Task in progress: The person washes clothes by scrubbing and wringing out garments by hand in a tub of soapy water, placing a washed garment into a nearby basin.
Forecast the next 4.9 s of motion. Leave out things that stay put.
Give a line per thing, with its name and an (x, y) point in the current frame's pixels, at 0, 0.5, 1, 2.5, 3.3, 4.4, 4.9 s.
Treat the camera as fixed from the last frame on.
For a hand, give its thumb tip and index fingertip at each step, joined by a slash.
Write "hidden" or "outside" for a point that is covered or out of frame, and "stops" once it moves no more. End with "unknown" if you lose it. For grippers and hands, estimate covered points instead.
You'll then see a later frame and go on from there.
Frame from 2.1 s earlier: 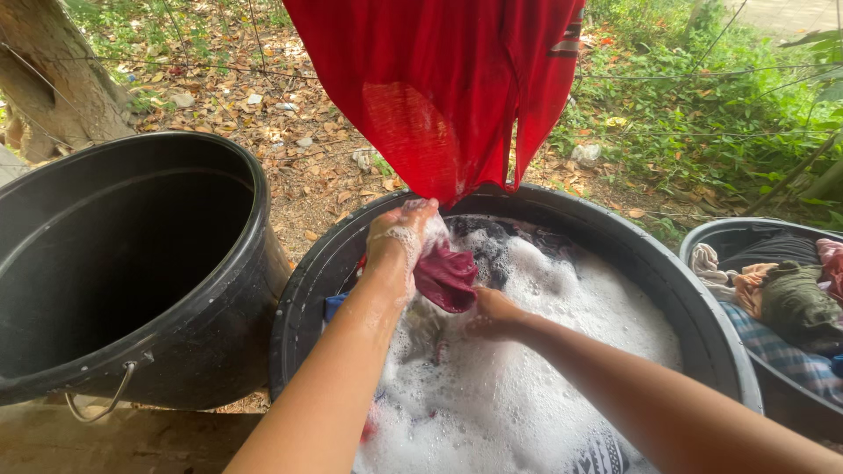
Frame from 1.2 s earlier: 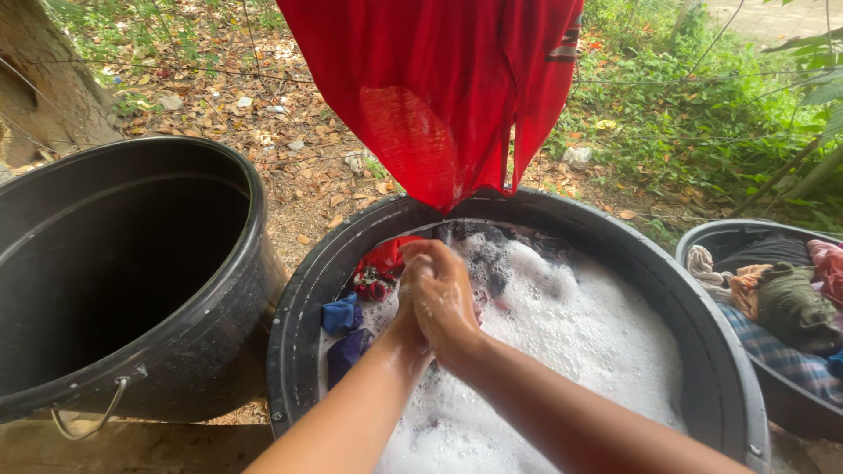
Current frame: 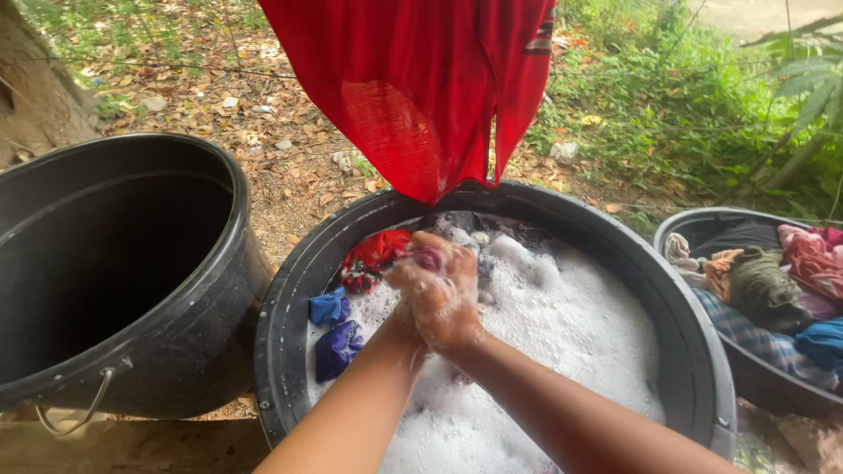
maroon underwear: (427, 259) (485, 329) (503, 213) (495, 256) (526, 286) (527, 294) (465, 263)
left hand: (445, 238)/(461, 244) (490, 250)/(497, 257) (490, 226)/(506, 231) (365, 203)/(392, 213) (529, 231)/(535, 263) (526, 239)/(531, 243) (458, 248)/(472, 253)
right hand: (400, 270)/(408, 268) (479, 278)/(463, 280) (497, 232)/(488, 224) (570, 213)/(538, 196) (517, 236)/(528, 242) (500, 246)/(509, 214) (434, 285)/(443, 271)

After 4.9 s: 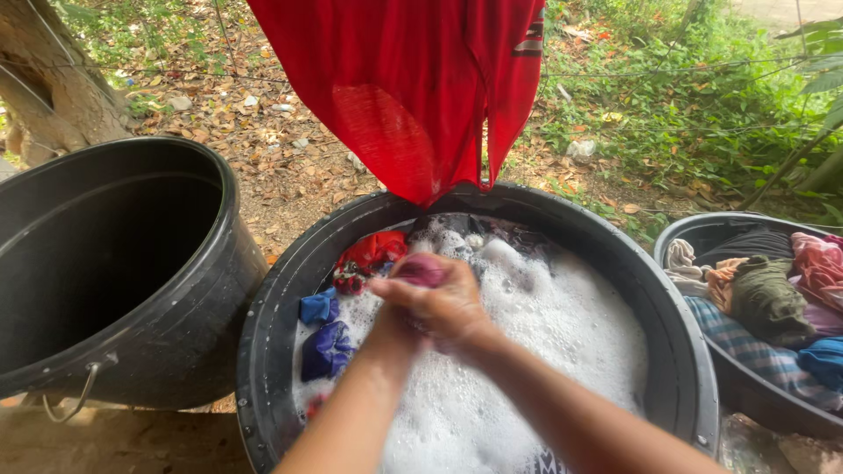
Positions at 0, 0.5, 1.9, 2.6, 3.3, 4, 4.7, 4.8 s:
maroon underwear: (420, 271) (461, 265) (458, 251) (475, 283) (439, 261) (456, 297) (450, 277) (457, 259)
left hand: (416, 256)/(432, 261) (449, 256)/(445, 264) (440, 247)/(467, 262) (415, 250)/(434, 257) (422, 260)/(444, 265) (436, 242)/(454, 247) (417, 218)/(429, 224) (423, 248)/(440, 260)
right hand: (381, 293)/(398, 278) (441, 271)/(450, 261) (435, 268)/(453, 267) (513, 228)/(507, 237) (422, 277)/(429, 265) (499, 308)/(494, 306) (454, 320)/(447, 311) (438, 274)/(429, 265)

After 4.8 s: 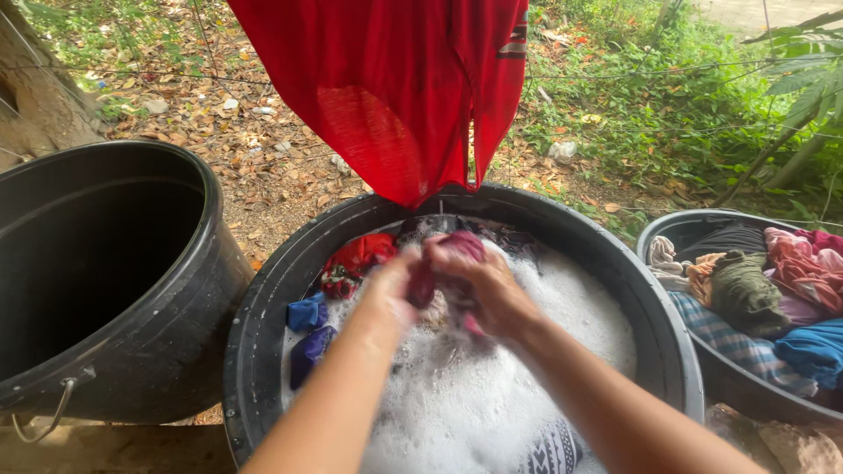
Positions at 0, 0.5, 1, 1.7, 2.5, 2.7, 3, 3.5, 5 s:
maroon underwear: (454, 257) (460, 264) (468, 273) (504, 234) (544, 281) (530, 245) (556, 252) (541, 280) (526, 259)
left hand: (419, 247)/(436, 259) (484, 276)/(498, 278) (449, 216)/(467, 213) (508, 232)/(543, 246) (564, 235)/(566, 244) (504, 188)/(517, 193) (559, 309)/(555, 300) (519, 236)/(544, 251) (548, 249)/(569, 260)
right hand: (436, 272)/(426, 263) (433, 283)/(430, 283) (454, 285)/(440, 278) (479, 238)/(480, 245) (518, 286)/(525, 260) (520, 280)/(532, 254) (525, 242)/(527, 254) (544, 267)/(548, 262) (504, 257)/(508, 257)

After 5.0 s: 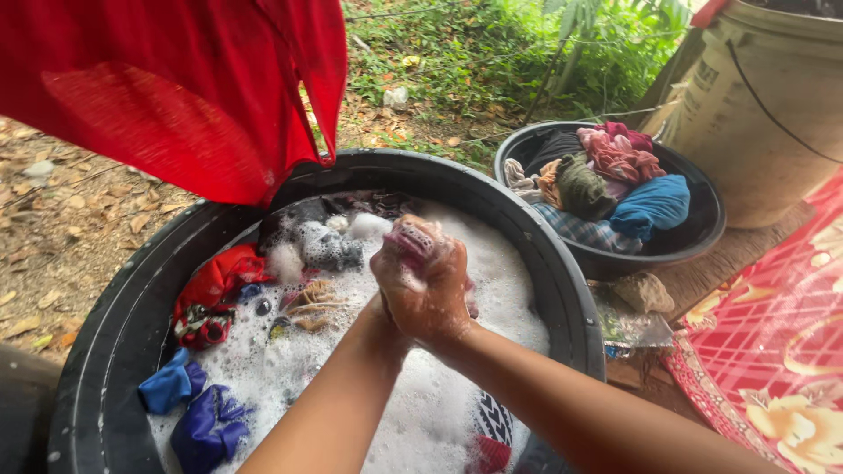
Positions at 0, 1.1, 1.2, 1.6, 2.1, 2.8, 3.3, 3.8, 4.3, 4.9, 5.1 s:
maroon underwear: (414, 242) (442, 262) (440, 208) (434, 275) (358, 258) (386, 308) (328, 344) (370, 292) (333, 346) (270, 284) (339, 253)
left hand: (430, 220)/(454, 224) (429, 225)/(445, 230) (422, 229)/(440, 233) (404, 223)/(419, 227) (327, 239)/(351, 232) (363, 261)/(379, 271) (269, 221)/(268, 209) (250, 284)/(354, 305) (256, 293)/(302, 300) (274, 267)/(312, 267) (293, 275)/(327, 269)
right hand: (392, 251)/(396, 251) (411, 188)/(423, 181) (415, 202)/(428, 196) (430, 199)/(445, 192) (336, 300)/(335, 253) (394, 228)/(395, 249) (366, 260)/(338, 273) (361, 221)/(312, 173) (372, 256)/(365, 264) (215, 306)/(245, 286) (280, 279)/(296, 266)

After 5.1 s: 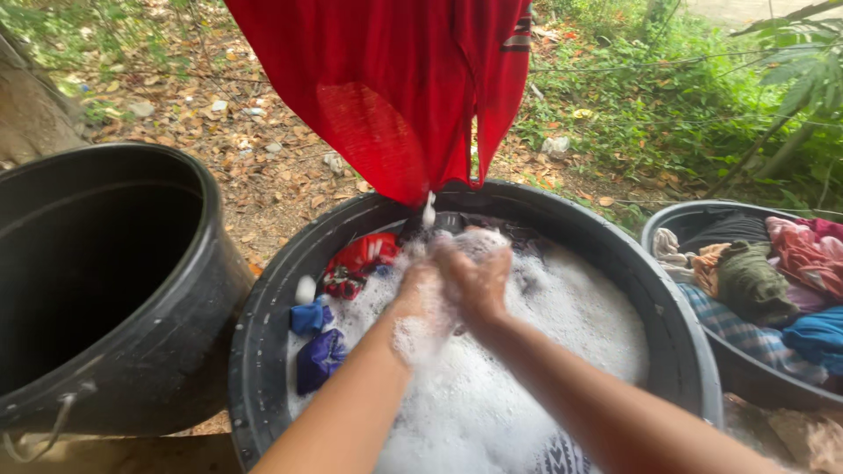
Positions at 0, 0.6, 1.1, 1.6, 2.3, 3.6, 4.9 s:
maroon underwear: (477, 245) (435, 261) (445, 260) (479, 245) (435, 304) (461, 295) (437, 282)
left hand: (439, 252)/(463, 257) (435, 237)/(440, 226) (429, 210)/(435, 220) (457, 246)/(467, 261) (389, 245)/(413, 249) (459, 260)/(462, 258) (445, 249)/(465, 247)
right hand: (434, 247)/(446, 244) (531, 312)/(524, 315) (459, 287)/(444, 279) (442, 239)/(463, 230) (514, 302)/(513, 302) (459, 237)/(456, 245) (390, 291)/(395, 295)

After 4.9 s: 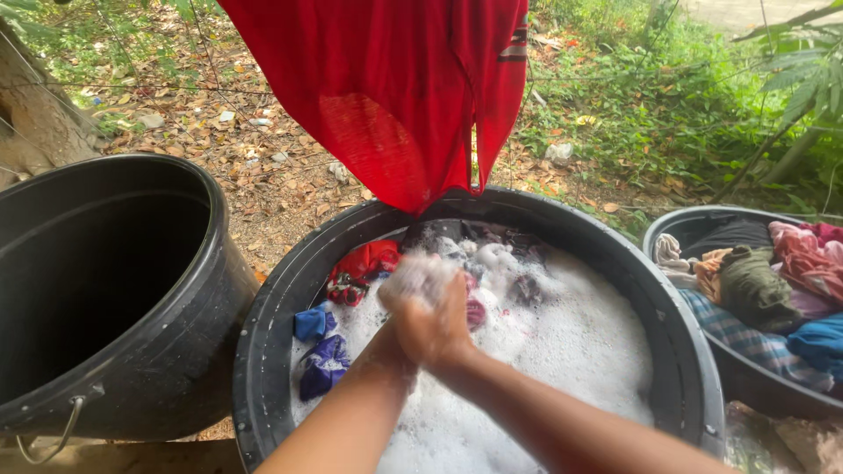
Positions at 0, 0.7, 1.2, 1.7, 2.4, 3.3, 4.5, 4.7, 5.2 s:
maroon underwear: (441, 283) (481, 274) (420, 267) (412, 267) (446, 283) (426, 280) (464, 351) (437, 369) (426, 322)
left hand: (449, 252)/(469, 250) (434, 303)/(435, 311) (368, 215)/(370, 219) (444, 242)/(455, 245) (380, 196)/(437, 211) (411, 246)/(422, 254) (444, 325)/(431, 336) (437, 379)/(433, 367) (433, 278)/(435, 279)
right hand: (395, 291)/(400, 296) (500, 218)/(495, 216) (438, 315)/(438, 282) (398, 290)/(409, 276) (465, 252)/(431, 280) (447, 308)/(439, 280) (508, 301)/(501, 304) (467, 275)/(451, 267) (535, 295)/(526, 297)

